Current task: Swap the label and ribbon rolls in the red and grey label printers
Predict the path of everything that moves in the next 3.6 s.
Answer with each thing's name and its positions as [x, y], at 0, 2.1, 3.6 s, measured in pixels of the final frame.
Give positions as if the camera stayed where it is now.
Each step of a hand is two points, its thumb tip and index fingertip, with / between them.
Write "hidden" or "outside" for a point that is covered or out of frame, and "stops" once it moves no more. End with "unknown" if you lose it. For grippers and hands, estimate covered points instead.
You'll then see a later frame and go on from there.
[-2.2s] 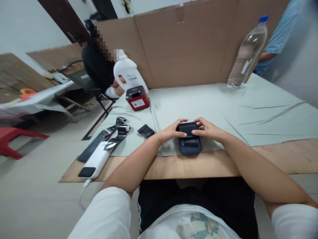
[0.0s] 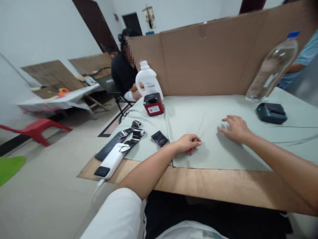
red and black label printer: [154, 105] [194, 127] [201, 132]
left hand: [201, 145]/[201, 144] [181, 115]/[184, 117] [191, 129]/[191, 119]
right hand: [220, 129]/[222, 121] [206, 145]/[212, 121] [212, 146]/[207, 135]

